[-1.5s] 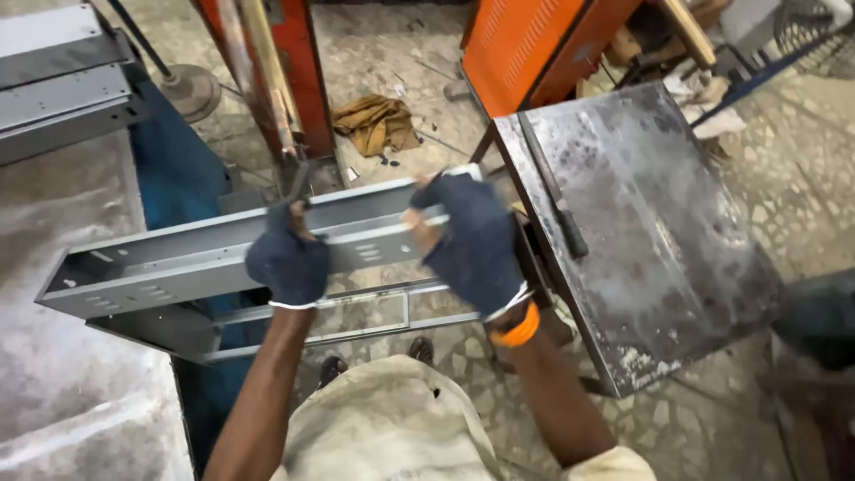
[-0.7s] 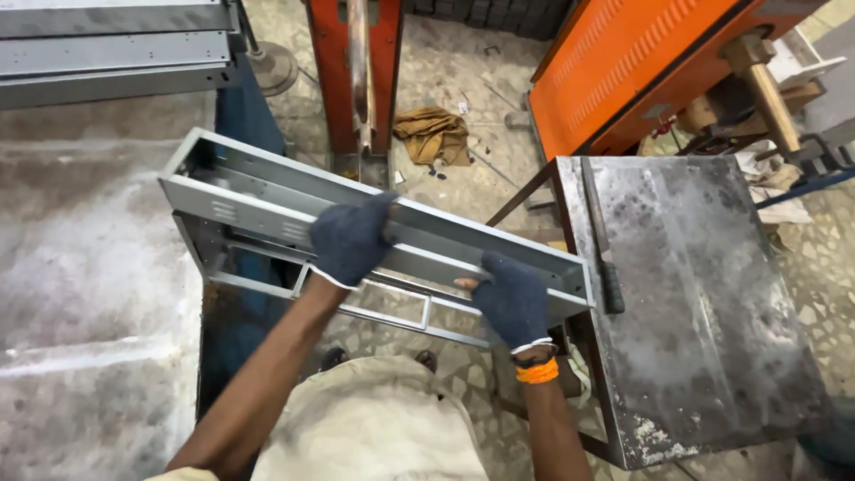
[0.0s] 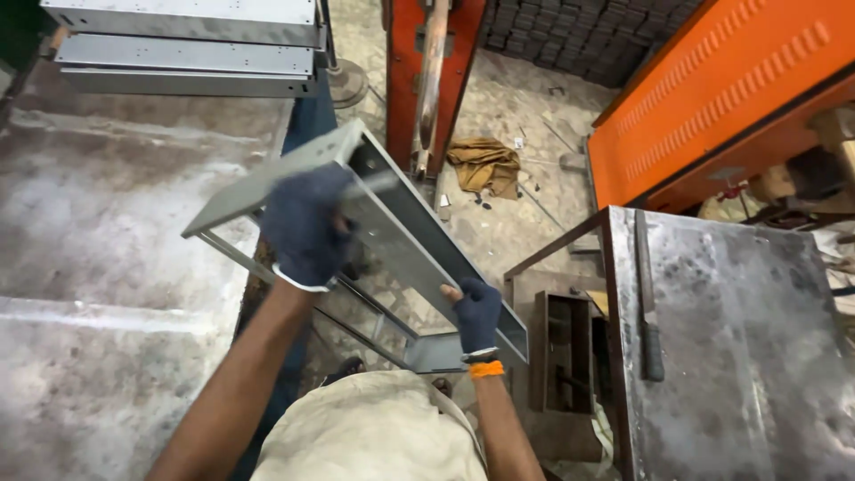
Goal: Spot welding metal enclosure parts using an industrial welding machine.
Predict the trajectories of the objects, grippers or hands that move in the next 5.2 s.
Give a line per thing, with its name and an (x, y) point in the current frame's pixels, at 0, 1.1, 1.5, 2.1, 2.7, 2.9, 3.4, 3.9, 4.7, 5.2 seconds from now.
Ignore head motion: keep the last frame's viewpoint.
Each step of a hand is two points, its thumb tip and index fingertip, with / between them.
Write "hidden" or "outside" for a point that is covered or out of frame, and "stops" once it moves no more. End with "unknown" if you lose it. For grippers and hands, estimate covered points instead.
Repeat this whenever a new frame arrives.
grey metal enclosure frame: (381, 247) (344, 285) (333, 269) (358, 227) (358, 212) (358, 211) (361, 206) (361, 199) (352, 197) (370, 194)
small flat metal strip: (374, 183) (379, 205) (343, 170) (367, 131) (389, 134) (387, 132) (385, 114) (378, 117) (379, 171) (465, 160)
left hand: (352, 206)/(349, 179) (365, 210)/(365, 230) (330, 176)/(335, 203) (353, 132)/(363, 161) (376, 124)/(369, 152) (373, 122)/(367, 148) (370, 110)/(368, 143) (363, 120)/(371, 145) (368, 152)/(372, 134) (388, 143)/(382, 124)
right hand: (445, 286)/(462, 303) (436, 276)/(441, 254) (389, 268)/(436, 204) (398, 205)/(442, 144) (402, 193)/(445, 141) (405, 187)/(440, 137) (400, 188)/(439, 139) (402, 191)/(443, 140) (386, 178)/(396, 185) (468, 166)/(468, 167)

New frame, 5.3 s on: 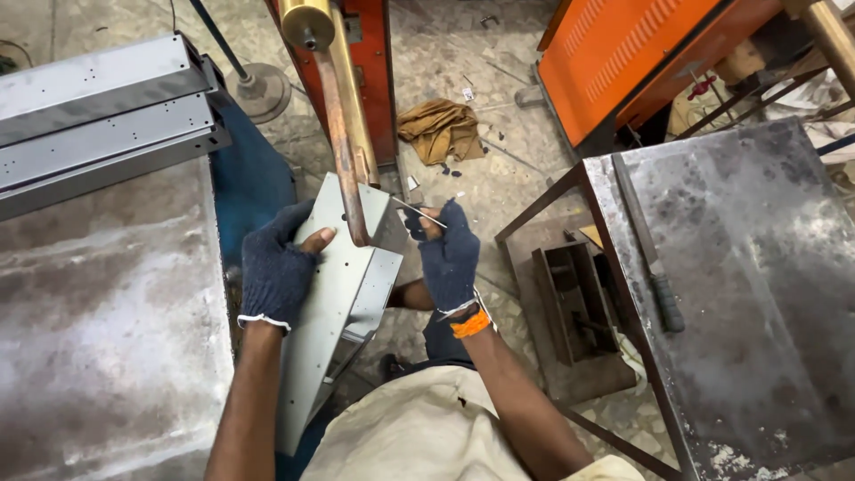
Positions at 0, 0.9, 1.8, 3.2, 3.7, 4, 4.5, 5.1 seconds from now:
grey metal enclosure frame: (334, 294) (320, 295) (314, 303) (322, 319) (318, 318) stops
small flat metal strip: (419, 212) (395, 200) (385, 213) (389, 218) (387, 220) (392, 229) (392, 202) (396, 199)
left hand: (332, 231)/(316, 207) (332, 229)/(317, 208) (319, 233)/(313, 212) (326, 245)/(313, 227) (329, 244)/(315, 239) (330, 244)/(311, 230) (323, 242)/(314, 226) (325, 249)/(314, 226)
right hand: (424, 218)/(423, 213) (391, 194)/(379, 187) (382, 217)/(370, 197) (382, 223)/(372, 207) (383, 223)/(372, 209) (384, 259)/(383, 212) (353, 245)/(377, 204) (358, 261)/(381, 210)

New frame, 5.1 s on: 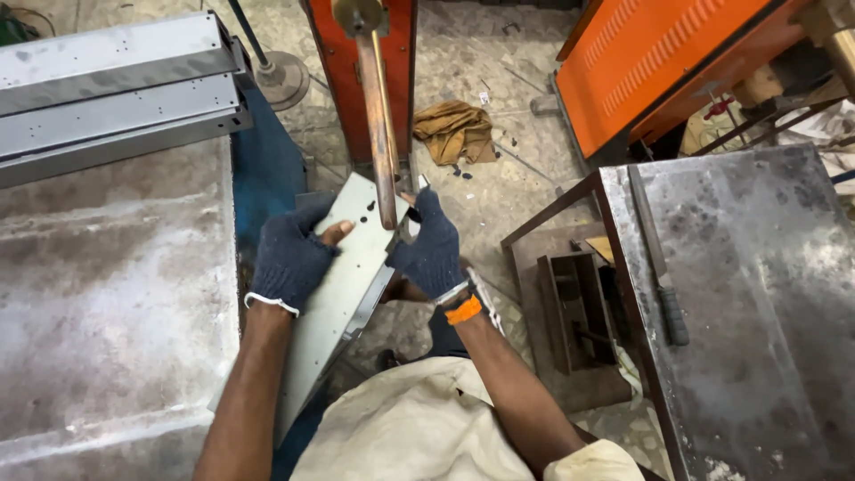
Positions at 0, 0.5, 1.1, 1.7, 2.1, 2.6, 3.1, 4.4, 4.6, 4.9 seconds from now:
grey metal enclosure frame: (331, 297) (337, 285) (329, 277) (287, 271) (280, 279) (289, 284) (326, 345) (578, 438) (639, 469) outside
small flat metal strip: (421, 184) hidden hidden hidden hidden hidden (413, 243) (588, 292) (594, 273) (571, 246)
left hand: (350, 225)/(340, 202) (336, 199)/(334, 194) (348, 182)/(343, 184) (334, 182)/(325, 187) (334, 190)/(319, 196) (337, 191)/(322, 205) (341, 234)/(331, 254) (593, 316)/(567, 313) (602, 278)/(583, 269) (598, 241)/(580, 237)
right hand: (379, 241)/(404, 193) (405, 238)/(406, 180) (422, 237)/(421, 174) (394, 257)/(407, 210) (392, 259)/(409, 227) (405, 244)/(409, 227) (432, 276)/(438, 266) (577, 424)/(596, 415) (606, 418)/(633, 434) (683, 391)/(714, 425)

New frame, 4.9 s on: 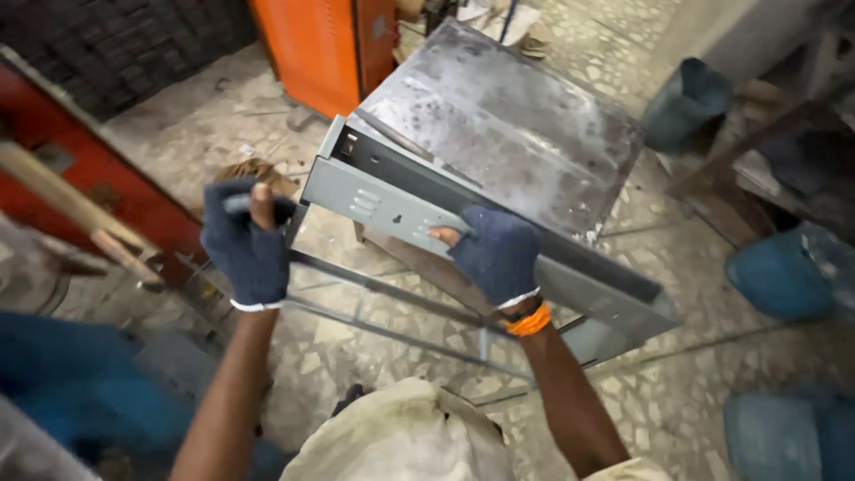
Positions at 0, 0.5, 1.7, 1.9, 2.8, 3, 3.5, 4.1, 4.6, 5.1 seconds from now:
grey metal enclosure frame: (461, 267) (531, 180) (535, 55) (540, 52) (551, 49) (556, 38) stops
small flat metal strip: (247, 203) (396, 180) (469, 96) (470, 93) (448, 90) (427, 90) (337, 146) (208, 315) hidden hidden
left hand: (256, 184)/(256, 191) (412, 175)/(404, 184) (486, 97)/(475, 112) (485, 93)/(475, 108) (463, 90)/(455, 107) (441, 86)/(439, 98) (351, 139)/(354, 141) (212, 291)/(222, 301) outside outside
right hand: (427, 232)/(468, 235) (483, 100)/(522, 105) (533, 21)/(538, 0) (531, 19)/outside (544, 3)/outside (505, 9)/outside (366, 86)/(371, 68) (249, 295)/(238, 277) (179, 390)/(165, 373) (187, 391)/(177, 374)

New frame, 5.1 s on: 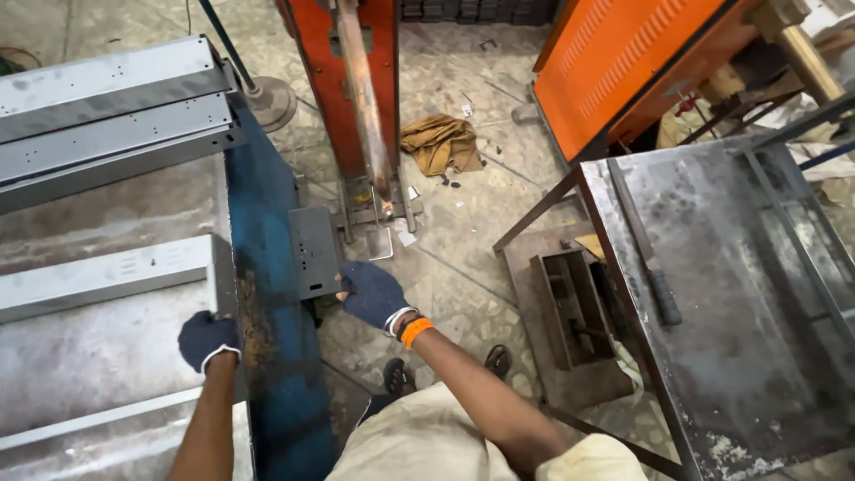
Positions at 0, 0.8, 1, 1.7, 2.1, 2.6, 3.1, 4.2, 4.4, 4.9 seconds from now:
grey metal enclosure frame: (114, 334) (427, 335) (509, 328) (602, 339) (533, 313) (489, 300) (439, 295) (401, 260) (405, 261) (397, 268)
small flat metal strip: hidden hidden hidden (529, 331) (456, 296) (446, 287) (338, 278) (346, 186) (349, 180) (352, 180)
left hand: (229, 316)/(212, 317) (550, 309)/(540, 308) (565, 311)/(553, 313) (546, 318)/(537, 309) (469, 280)/(467, 278) (464, 274)/(465, 267) (354, 277)/(365, 260) (347, 195)/(343, 180) (352, 185)/(352, 173) (353, 181)/(357, 160)
right hand: (340, 296)/(342, 278) (524, 268)/(517, 287) (559, 260)/(540, 284) (523, 269)/(533, 277) (461, 231)/(474, 238) (411, 262)/(453, 188) (413, 261)/(445, 193) (405, 251)/(456, 187) (405, 251)/(455, 181) (409, 250)/(450, 193)

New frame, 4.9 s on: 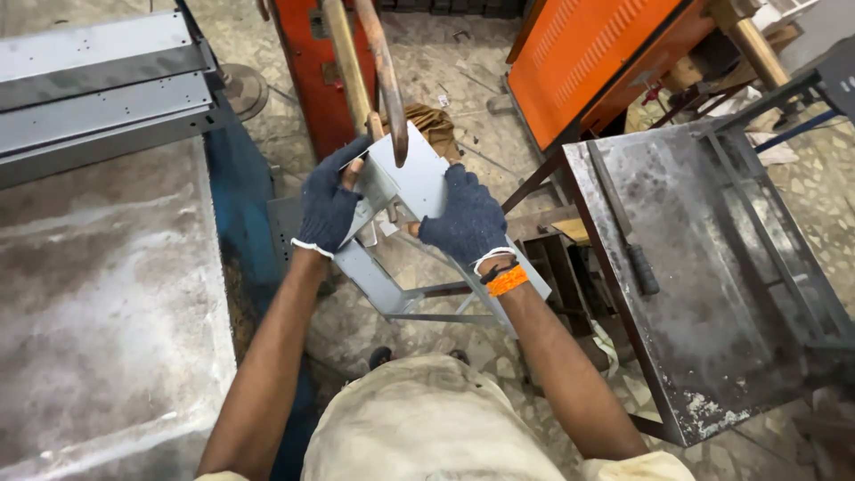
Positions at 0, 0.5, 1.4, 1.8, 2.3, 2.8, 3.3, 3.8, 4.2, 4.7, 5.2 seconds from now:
grey metal enclosure frame: (427, 230) (426, 238) (430, 246) (436, 240) (432, 237) (440, 233) (451, 234) (456, 234) (460, 229) (461, 228) (463, 236)
small flat metal strip: (355, 159) (352, 169) (361, 162) (357, 167) (373, 155) hidden hidden hidden hidden hidden hidden
left hand: (358, 159)/(359, 139) (358, 171)/(361, 149) (372, 161)/(372, 143) (364, 166)/(365, 147) (389, 159)/(376, 141) (412, 216)/(379, 145) (418, 196)/(375, 158) (419, 191)/(377, 158) (402, 197)/(377, 167) (415, 198)/(385, 165) (414, 198)/(386, 165)
right hand: (413, 228)/(451, 171) (411, 234)/(451, 177) (413, 234)/(452, 174) (415, 237)/(450, 180) (418, 233)/(453, 176) (419, 228)/(451, 180) (427, 227)/(453, 175) (424, 229)/(457, 173) (427, 230)/(460, 167) (415, 237)/(468, 152) (430, 232)/(456, 174)

